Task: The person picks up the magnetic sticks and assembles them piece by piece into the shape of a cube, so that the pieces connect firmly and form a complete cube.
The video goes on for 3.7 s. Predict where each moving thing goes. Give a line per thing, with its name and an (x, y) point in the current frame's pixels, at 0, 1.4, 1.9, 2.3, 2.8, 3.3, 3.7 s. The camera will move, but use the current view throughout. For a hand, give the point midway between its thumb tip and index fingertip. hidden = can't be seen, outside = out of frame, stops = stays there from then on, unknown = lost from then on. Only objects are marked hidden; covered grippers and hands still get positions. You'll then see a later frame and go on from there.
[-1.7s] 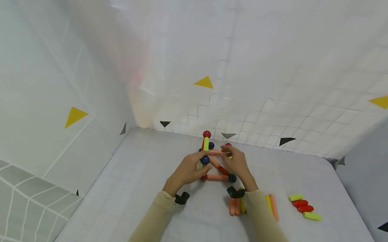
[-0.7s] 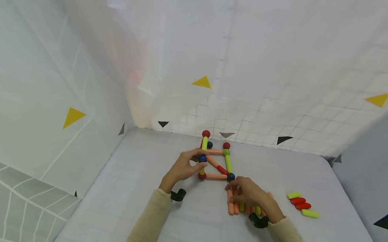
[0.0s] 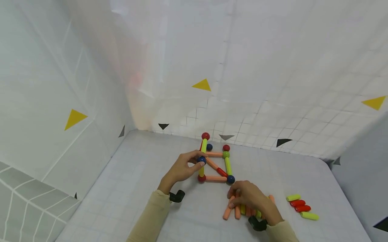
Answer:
long peach magnetic stick: (229, 208) (223, 162) (218, 162) stops
left hand: (210, 161) (210, 162) (211, 162) (218, 162) stops
right hand: (233, 202) (233, 161) (228, 161) (228, 161) (233, 153) (218, 145) (212, 147)

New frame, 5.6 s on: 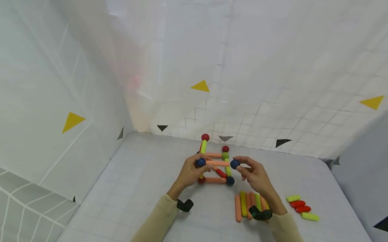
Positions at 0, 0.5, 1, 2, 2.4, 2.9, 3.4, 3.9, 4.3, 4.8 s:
long peach magnetic stick: (238, 208) (238, 208) (238, 208) (235, 212) (234, 196) (233, 178) (232, 174) (232, 174) (232, 176) (233, 178)
right hand: (239, 163) (238, 164) (240, 181) (236, 208) (235, 192) (238, 173) (236, 170) (232, 179) (232, 182) (232, 183)

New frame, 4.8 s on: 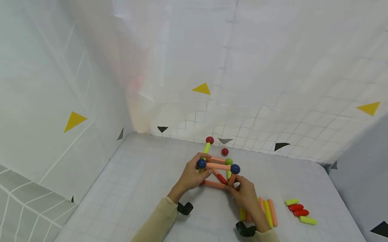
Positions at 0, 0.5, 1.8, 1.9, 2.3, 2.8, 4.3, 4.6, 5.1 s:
short lime magnetic stick: (292, 202) (292, 202) (286, 201) (284, 200) (286, 199) (270, 182) (209, 174) stops
long yellow magnetic stick: (243, 213) (243, 213) (243, 213) (243, 213) (243, 213) (243, 213) (243, 213) (243, 209) (233, 206)
left hand: (215, 164) (212, 163) (208, 161) (208, 161) (208, 162) (208, 162) (210, 164) stops
right hand: (232, 186) (233, 185) (290, 197) (289, 196) (291, 201) (273, 182) (234, 185) (244, 202) (233, 200)

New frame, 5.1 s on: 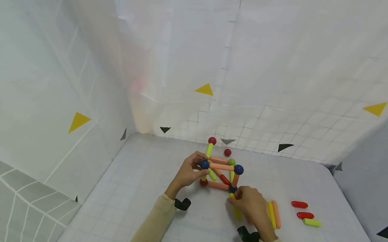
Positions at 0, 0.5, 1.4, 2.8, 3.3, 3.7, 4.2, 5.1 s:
long yellow magnetic stick: (235, 206) (221, 187) (220, 182) (221, 181) (221, 180) (224, 183) stops
right hand: (236, 201) (221, 184) (221, 178) (221, 177) (222, 178) (245, 178) (231, 183) (232, 184)

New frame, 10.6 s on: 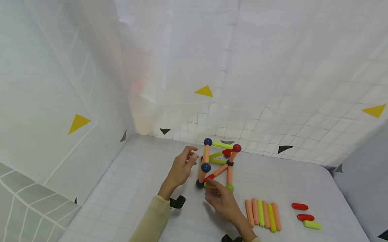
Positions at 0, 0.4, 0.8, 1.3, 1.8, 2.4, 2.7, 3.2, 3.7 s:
long peach magnetic stick: (249, 212) (249, 212) (250, 215) (248, 209) (245, 184) (234, 173) (224, 172) (219, 170) (219, 171)
left hand: (203, 153) (215, 166) (214, 169) (213, 170) (212, 170) (212, 170) (212, 170) (212, 170) (216, 171)
right hand: (210, 189) (234, 191) (245, 203) (245, 196) (256, 178) (247, 170) (238, 170) (232, 169) (242, 166)

